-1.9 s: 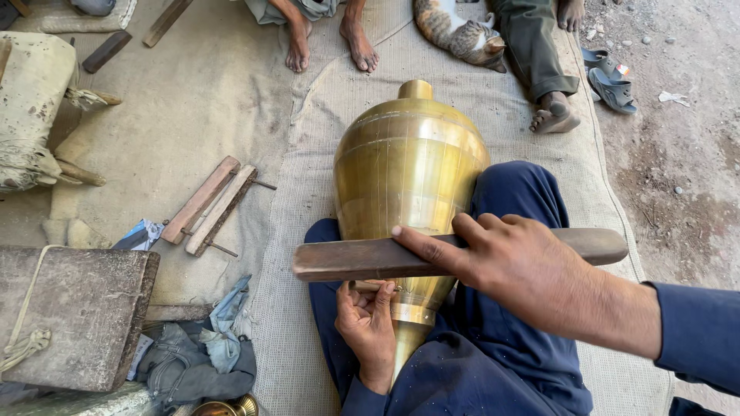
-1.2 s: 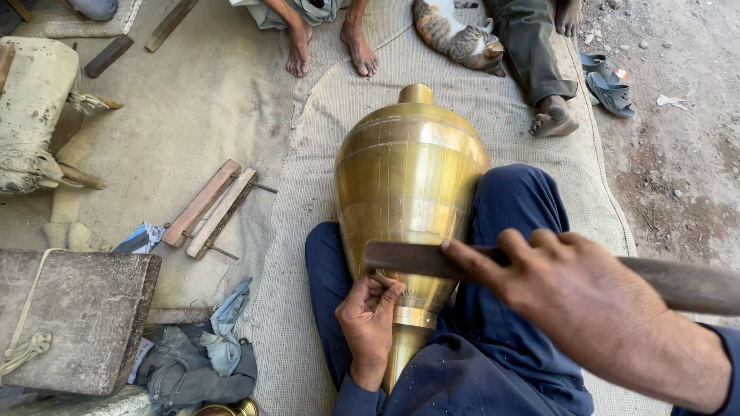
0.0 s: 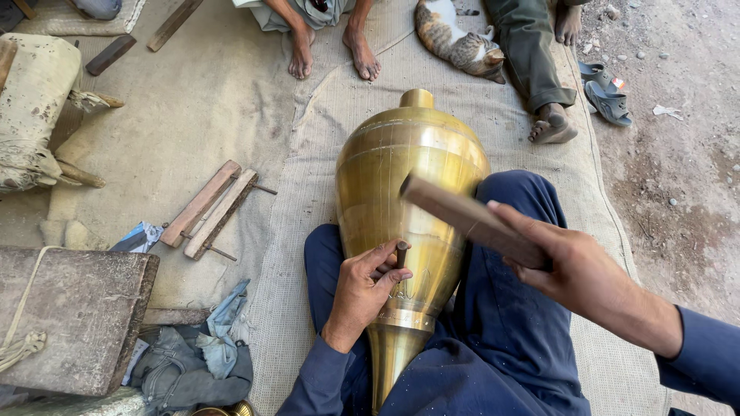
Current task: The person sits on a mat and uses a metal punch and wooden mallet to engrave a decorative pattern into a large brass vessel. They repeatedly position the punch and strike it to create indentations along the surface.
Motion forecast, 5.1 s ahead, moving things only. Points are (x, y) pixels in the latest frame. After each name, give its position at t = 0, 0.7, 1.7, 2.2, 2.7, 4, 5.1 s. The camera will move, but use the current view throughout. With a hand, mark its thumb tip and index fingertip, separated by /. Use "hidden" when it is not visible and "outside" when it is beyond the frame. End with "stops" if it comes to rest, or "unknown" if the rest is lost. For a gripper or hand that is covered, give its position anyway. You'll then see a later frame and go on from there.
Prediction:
flat wooden mallet stick: (509, 237) (521, 253) (493, 241) (532, 230) (503, 237) (524, 237) (554, 272)
small metal punch: (401, 258) (405, 261) (388, 264) (375, 268) (381, 266) (387, 255) (430, 248)
left hand: (411, 275)/(407, 240) (414, 277)/(410, 240) (402, 269)/(392, 258) (391, 265)/(364, 249) (395, 263)/(373, 246) (403, 254)/(383, 235) (431, 259)/(440, 231)
right hand: (515, 276)/(486, 206) (518, 287)/(490, 214) (497, 272)/(455, 220) (501, 245)/(442, 203) (474, 263)/(404, 217) (487, 255)/(419, 214) (542, 296)/(545, 234)

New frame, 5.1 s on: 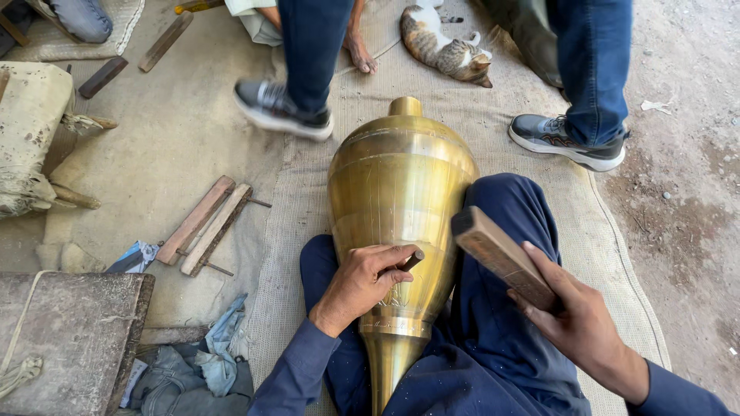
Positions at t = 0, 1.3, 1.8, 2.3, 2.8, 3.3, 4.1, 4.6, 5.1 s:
flat wooden mallet stick: (532, 282) (491, 260) (507, 241) (513, 247) (550, 344) (579, 334) (594, 313) (614, 292) (613, 291)
small metal punch: (408, 263) (363, 290) (377, 270) (393, 259) (396, 269) (495, 262) (503, 258) (490, 251) (488, 251)
left hand: (409, 275)/(417, 246) (379, 279)/(360, 271) (390, 274)/(380, 260) (405, 273)/(396, 246) (412, 278)/(399, 255) (489, 277)/(511, 249) (502, 276)/(514, 243) (494, 271)/(497, 237) (493, 268)/(491, 233)
right hand: (523, 307)/(521, 245) (459, 286)/(385, 246) (483, 264)/(440, 212) (522, 288)/(489, 217) (540, 369)/(540, 304) (565, 361)/(589, 308) (588, 342)/(607, 287) (595, 323)/(606, 259) (596, 315)/(598, 251)

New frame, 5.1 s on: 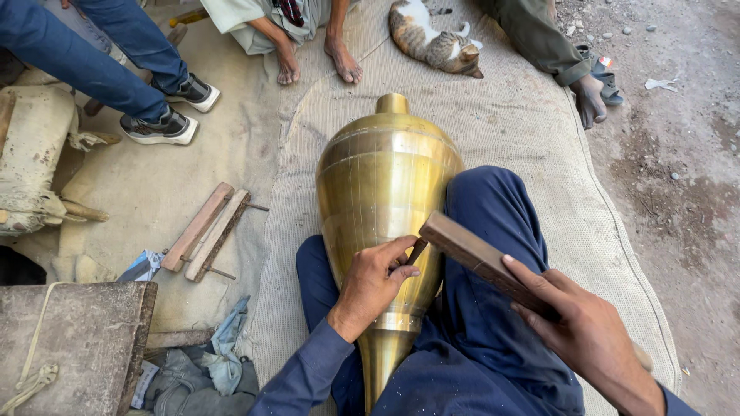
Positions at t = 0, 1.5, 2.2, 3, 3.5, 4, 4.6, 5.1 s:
flat wooden mallet stick: (526, 289) (522, 282) (519, 292) (520, 293) (519, 310) (521, 314) (534, 321) (519, 335)
small metal punch: (414, 254) (414, 260) (414, 265) (415, 267) (416, 271) (417, 274) (425, 281) (426, 290)
left hand: (420, 271)/(416, 237) (419, 278)/(418, 243) (419, 281)/(418, 247) (417, 284)/(418, 251) (418, 287)/(419, 254) (419, 290)/(422, 259) (423, 297)/(431, 266) (423, 305)/(437, 274)
right hand: (514, 312)/(512, 251) (518, 319)/(517, 257) (511, 318)/(506, 256) (512, 330)/(509, 270) (505, 334)/(509, 272) (509, 347)/(512, 287) (516, 353)/(529, 293) (515, 365)/(531, 309)

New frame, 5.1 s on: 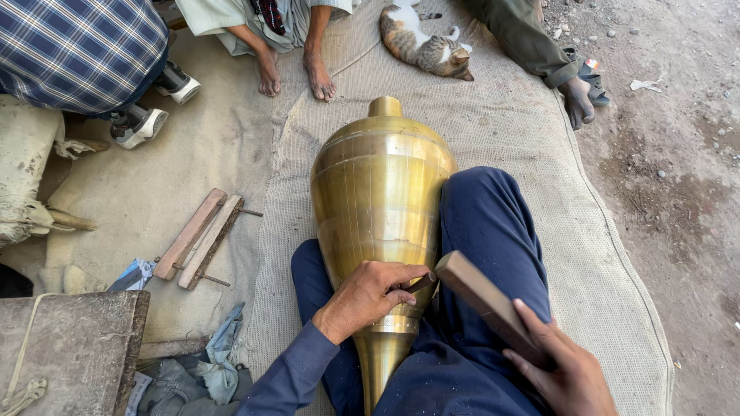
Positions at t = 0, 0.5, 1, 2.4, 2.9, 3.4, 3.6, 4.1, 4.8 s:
flat wooden mallet stick: (513, 329) (522, 338) (582, 326) (550, 290) (576, 314) (516, 231) (494, 216) (460, 197) (482, 225)
small metal punch: (417, 285) (420, 293) (284, 233) (275, 253) (293, 275) (332, 252) (335, 248) (343, 244) (355, 241)
left hand: (415, 301)/(429, 269) (414, 306)/(431, 279) (276, 214)/(290, 213) (280, 241)/(281, 237) (307, 274)/(290, 259) (345, 250)/(324, 231) (348, 248)/(330, 230) (356, 247)/(342, 226) (370, 248)/(359, 227)
right hand: (510, 360)/(526, 303) (508, 363)/(517, 311) (554, 307)/(585, 321) (523, 210)/(536, 196) (561, 298)/(583, 304) (503, 249)/(486, 187) (464, 233)/(428, 174) (439, 220)/(382, 178) (458, 252)/(423, 178)

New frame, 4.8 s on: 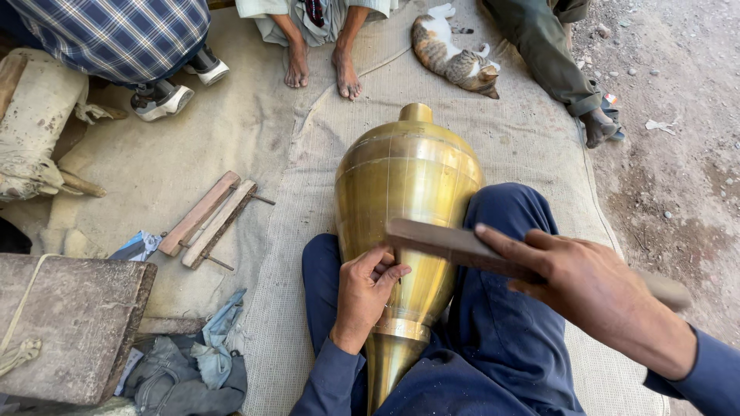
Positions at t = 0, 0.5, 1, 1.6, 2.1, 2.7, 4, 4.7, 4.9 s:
flat wooden mallet stick: (534, 262) (513, 256) (530, 274) (529, 275) (514, 272) (513, 273) (521, 288) (517, 267) (502, 253)
small metal punch: (397, 259) (402, 257) (404, 260) (402, 267) (401, 264) (399, 269) (384, 289) (363, 291) (360, 292)
left hand: (410, 268)/(401, 246) (412, 273)/(403, 239) (414, 278)/(407, 241) (412, 281)/(407, 244) (409, 281)/(404, 248) (408, 286)/(404, 252) (400, 288)/(393, 279) (376, 290)/(357, 278) (376, 289)/(354, 279)
right hand: (506, 284)/(481, 211) (505, 292)/(494, 221) (514, 302)/(500, 227) (519, 303)/(498, 229) (509, 306)/(493, 231) (512, 311)/(493, 239) (512, 320)/(470, 258) (516, 287)/(470, 239) (502, 267)/(440, 231)

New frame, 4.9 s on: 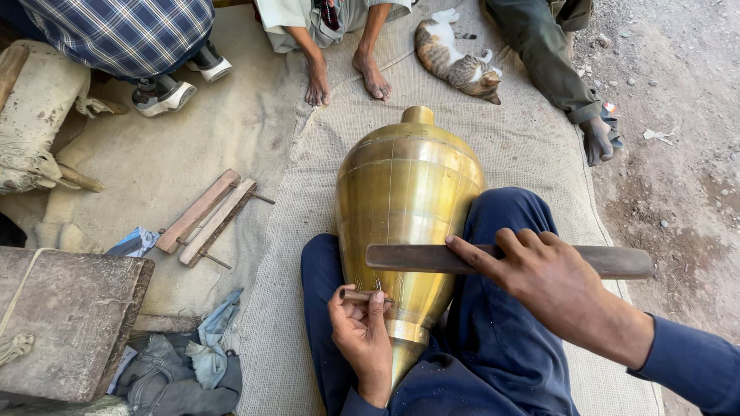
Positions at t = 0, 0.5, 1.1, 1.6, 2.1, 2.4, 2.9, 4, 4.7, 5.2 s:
flat wooden mallet stick: (509, 260) (480, 282) (517, 285) (529, 298) (531, 324) (531, 320) (506, 281) (533, 352) (519, 327) (508, 289)
small metal punch: (363, 297) (366, 304) (382, 293) (404, 287) (415, 292) (412, 290) (385, 285) (417, 301) (372, 294) (378, 300)
left hand: (379, 294)/(357, 283) (381, 296)/(360, 284) (396, 291)/(390, 279) (407, 295)/(415, 270) (412, 306)/(427, 278) (413, 305)/(421, 278) (396, 295)/(386, 271) (411, 311)/(428, 291) (386, 295)/(366, 275) (389, 294)/(381, 285)
right hand: (508, 275)/(447, 236) (453, 301)/(378, 259) (499, 303)/(440, 260) (514, 318)/(500, 256) (523, 347)/(534, 288) (519, 345)/(520, 286) (488, 308)/(465, 237) (517, 374)/(534, 321) (520, 353)/(518, 286) (488, 303)/(425, 254)

